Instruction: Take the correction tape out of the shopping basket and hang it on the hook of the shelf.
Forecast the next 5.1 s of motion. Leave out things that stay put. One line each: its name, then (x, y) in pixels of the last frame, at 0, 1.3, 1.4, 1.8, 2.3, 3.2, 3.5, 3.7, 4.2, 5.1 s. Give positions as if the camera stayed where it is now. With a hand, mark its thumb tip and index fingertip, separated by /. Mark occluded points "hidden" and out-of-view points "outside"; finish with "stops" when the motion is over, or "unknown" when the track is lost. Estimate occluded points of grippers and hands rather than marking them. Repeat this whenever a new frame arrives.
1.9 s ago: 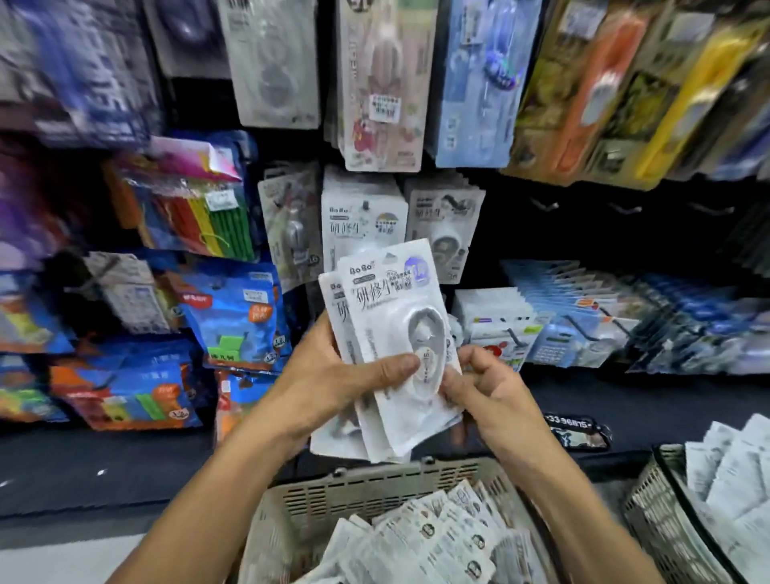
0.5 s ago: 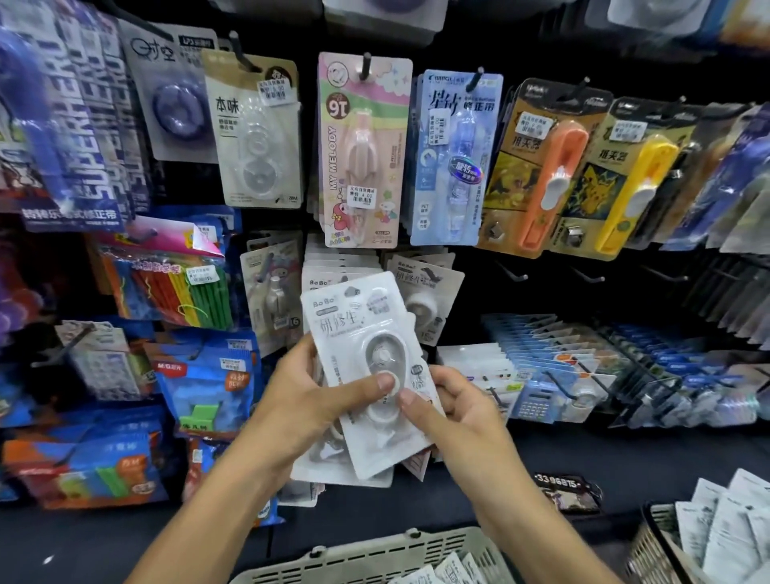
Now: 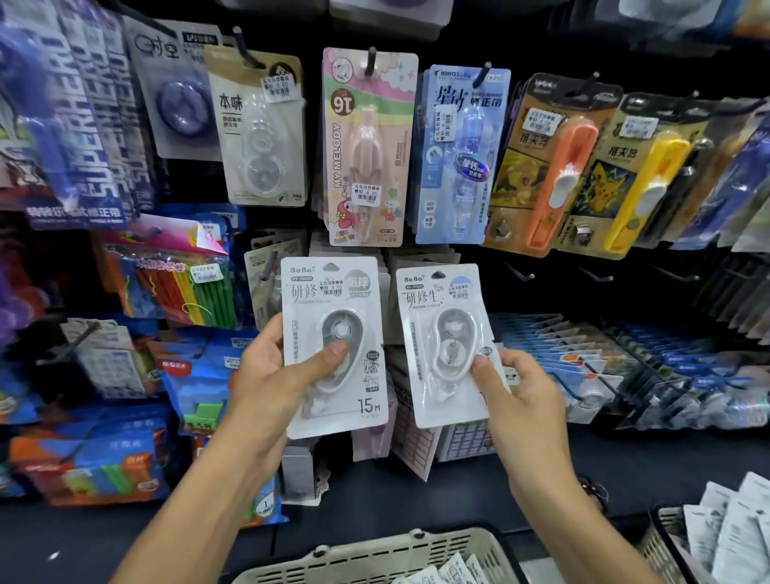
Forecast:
white correction tape pack with green label: (334, 346) (336, 318) stops
white correction tape pack: hidden (406, 341) (428, 340) (437, 339) (417, 283) (409, 344) stops
left hand: (346, 357)/(330, 312) (401, 347)/(387, 325) (394, 351)/(374, 311) (369, 371)/(365, 304) (357, 390)/(363, 312) outside outside outside outside outside
right hand: (481, 351)/(477, 361) (420, 366)/(446, 325) (439, 359)/(466, 318) (451, 350)/(460, 327) (410, 335)/(398, 294) outside outside outside outside outside

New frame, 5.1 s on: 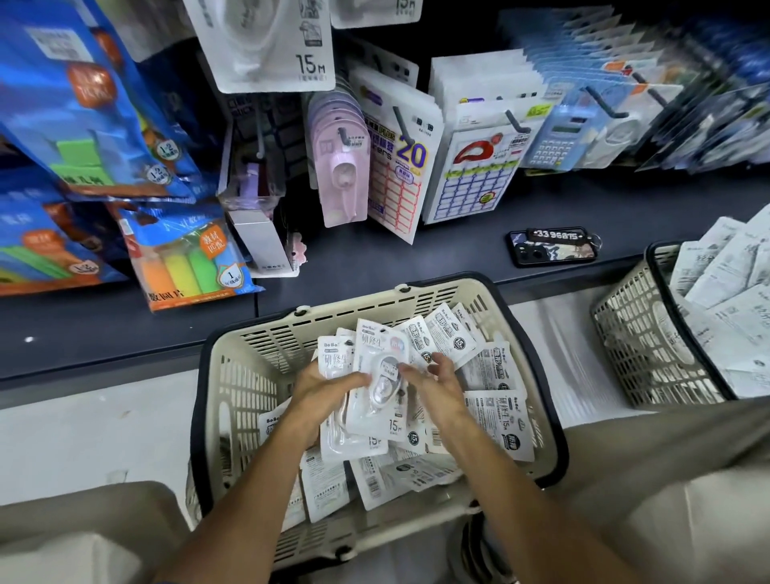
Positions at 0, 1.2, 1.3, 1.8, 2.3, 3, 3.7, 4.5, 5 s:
stack of white correction tape packs: (363, 391) (353, 405) (350, 403) (351, 401) (378, 368) (361, 386) (355, 393) (323, 231) outside
left hand: (371, 381)/(358, 361) (348, 379)/(354, 379) (344, 373)/(353, 382) (349, 382)/(357, 378) (386, 380)/(368, 330) (384, 408)/(352, 362) (378, 406)/(339, 369) (391, 278)/(374, 230) outside
right hand: (393, 370)/(409, 358) (429, 405)/(394, 388) (424, 401)/(393, 381) (396, 396)/(379, 388) (397, 407)/(393, 339) (384, 374)/(377, 366) (436, 373)/(441, 384) (471, 233)/(542, 92) outside

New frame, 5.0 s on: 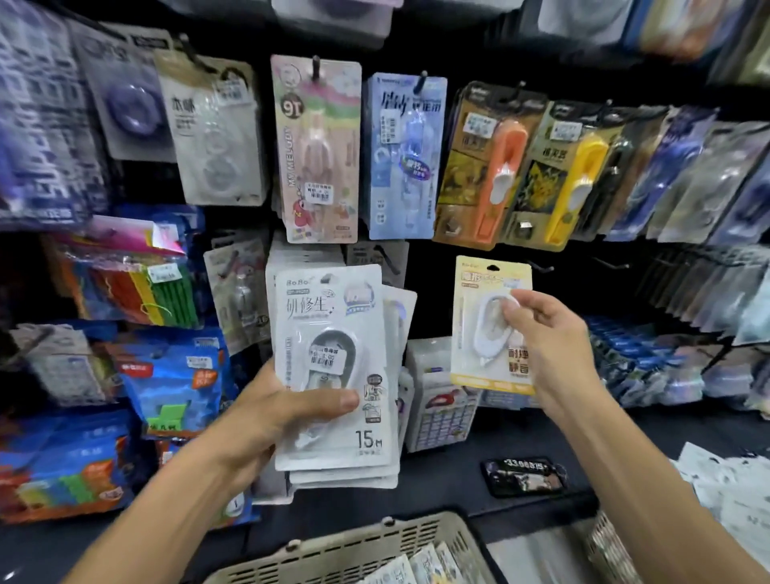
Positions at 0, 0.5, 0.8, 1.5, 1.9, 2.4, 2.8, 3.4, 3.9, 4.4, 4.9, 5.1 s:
stack of white correction tape packs: (334, 371) (349, 359) (360, 361) (329, 363) (336, 379) (303, 383) (270, 389) (305, 350) (269, 347) (290, 362) (327, 336) (295, 327)
yellow correction tape pack: (493, 325) (452, 291) stops
white correction tape pack: hidden hidden hidden (390, 337) (398, 334) (417, 320) (423, 331) (370, 283) hidden hidden hidden hidden
white correction tape pack: hidden hidden hidden hidden hidden hidden hidden hidden (408, 325) (397, 330) (397, 279) hidden
white correction tape pack: hidden hidden hidden hidden hidden hidden hidden hidden hidden hidden (358, 341) (409, 328)
left hand: (359, 419)/(350, 360) (372, 397)/(364, 345) (387, 409)/(358, 329) (358, 373)/(363, 357) (361, 394)/(364, 371) (327, 416)/(327, 367) (282, 420)/(298, 361) (330, 353)/(321, 320) (279, 335)/(267, 302) (310, 356)/(298, 324) (342, 360)/(326, 324) (312, 350)/(293, 318)
right hand: (503, 304)/(503, 295) (457, 307)/(456, 308) (369, 369)/(381, 356) (408, 335)/(388, 319) (415, 327)/(393, 318) (425, 305)/(423, 312) (434, 311)/(441, 324) (343, 363)/(356, 348) (438, 345)/(437, 348) (423, 374)/(439, 356) (381, 365)/(380, 371) (429, 349)/(426, 347)

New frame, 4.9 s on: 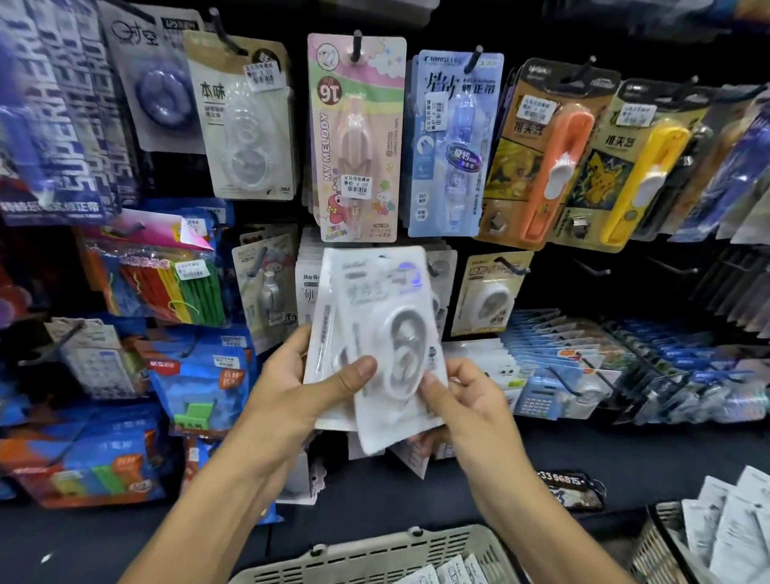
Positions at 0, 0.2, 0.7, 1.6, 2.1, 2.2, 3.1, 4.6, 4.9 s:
stack of white correction tape packs: (361, 343) (327, 332) (346, 336) (426, 314) (425, 302) (417, 333) stops
white correction tape pack: (395, 349) (448, 334) (424, 306) hidden hidden hidden hidden hidden hidden
left hand: (380, 372)/(360, 329) (344, 357)/(324, 322) (355, 350)/(351, 319) (363, 382)/(365, 307) (357, 417)/(360, 342) (352, 467)/(356, 398) outside outside outside
right hand: (418, 375)/(416, 382) (470, 358)/(467, 356) (438, 377)/(457, 343) (442, 387)/(437, 336) (424, 387)/(403, 335) (427, 432)/(419, 383) outside outside outside

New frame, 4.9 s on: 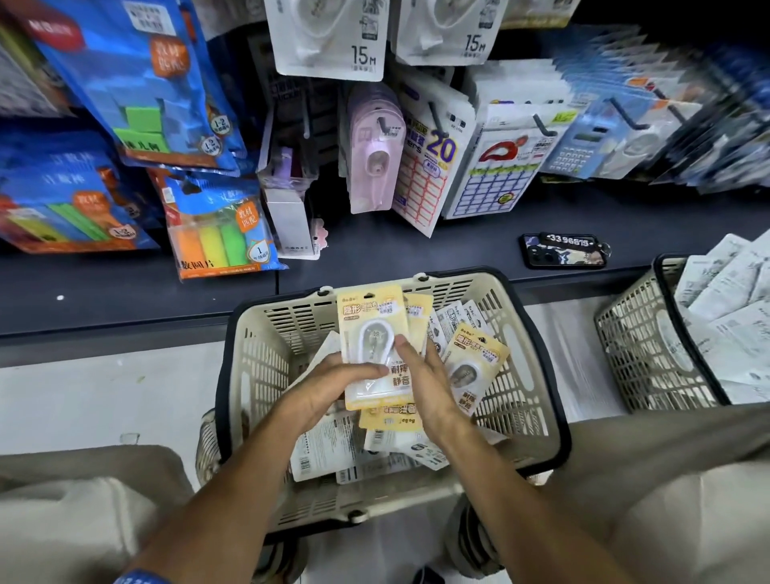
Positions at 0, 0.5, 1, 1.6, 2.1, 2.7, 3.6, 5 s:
yellow correction tape pack: (470, 367) (462, 369) (393, 388) (336, 386) (343, 379) (448, 270) outside outside
yellow correction tape pack: hidden hidden hidden hidden (374, 351) (523, 208) outside outside
yellow correction tape pack: (383, 359) (339, 380) (340, 396) hidden hidden hidden hidden hidden
left hand: (391, 367)/(386, 356) (361, 371)/(344, 357) (358, 382)/(359, 373) (353, 374)/(328, 368) (360, 362)/(333, 355) (473, 266)/(441, 228) outside outside
right hand: (388, 343)/(407, 339) (474, 370)/(488, 343) (400, 351)/(399, 351) (395, 392)/(416, 391) (386, 363)/(384, 340) (535, 219)/(532, 226) outside outside

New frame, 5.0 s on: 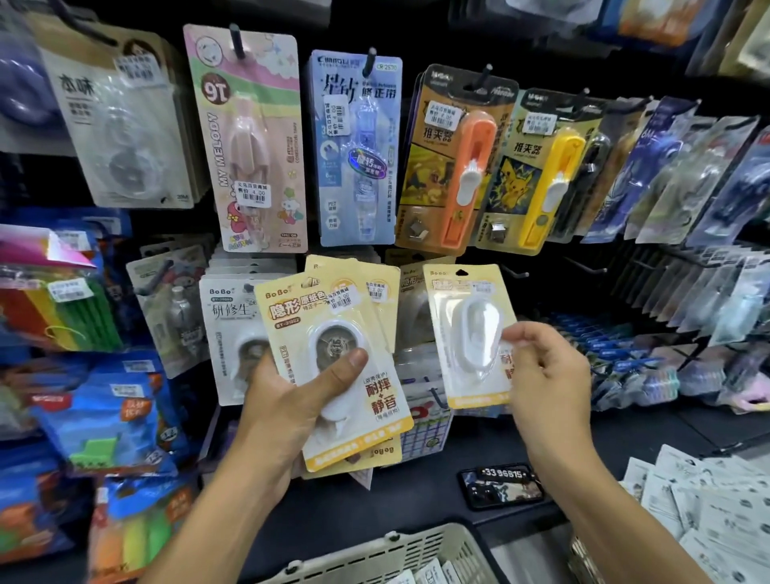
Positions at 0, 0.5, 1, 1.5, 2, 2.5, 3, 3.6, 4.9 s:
yellow correction tape pack: (334, 367) (346, 365) (332, 339) (358, 348) (453, 343) (450, 332) (441, 327) (427, 319) hidden
yellow correction tape pack: (473, 335) (429, 303) hidden hidden hidden hidden hidden hidden hidden
yellow correction tape pack: hidden hidden (456, 345) (436, 310) hidden hidden hidden hidden hidden
yellow correction tape pack: hidden (357, 453) (338, 443) (349, 458) (351, 382) (339, 368) (430, 344) (421, 463) (425, 316)
left hand: (360, 371)/(342, 326) (378, 361)/(356, 325) (346, 357)/(328, 321) (377, 373)/(348, 333) (339, 354)/(343, 329) (314, 340)/(324, 317) (342, 344)/(341, 316) (433, 436)/(434, 402) (313, 367)/(286, 298)
right hand: (521, 344)/(497, 339) (410, 375)/(409, 364) (485, 362)/(476, 365) (427, 376)/(437, 354) (488, 363)/(476, 354) (484, 362)/(484, 326) (446, 372)/(443, 339) (457, 366)/(466, 341) (435, 384)/(419, 330)

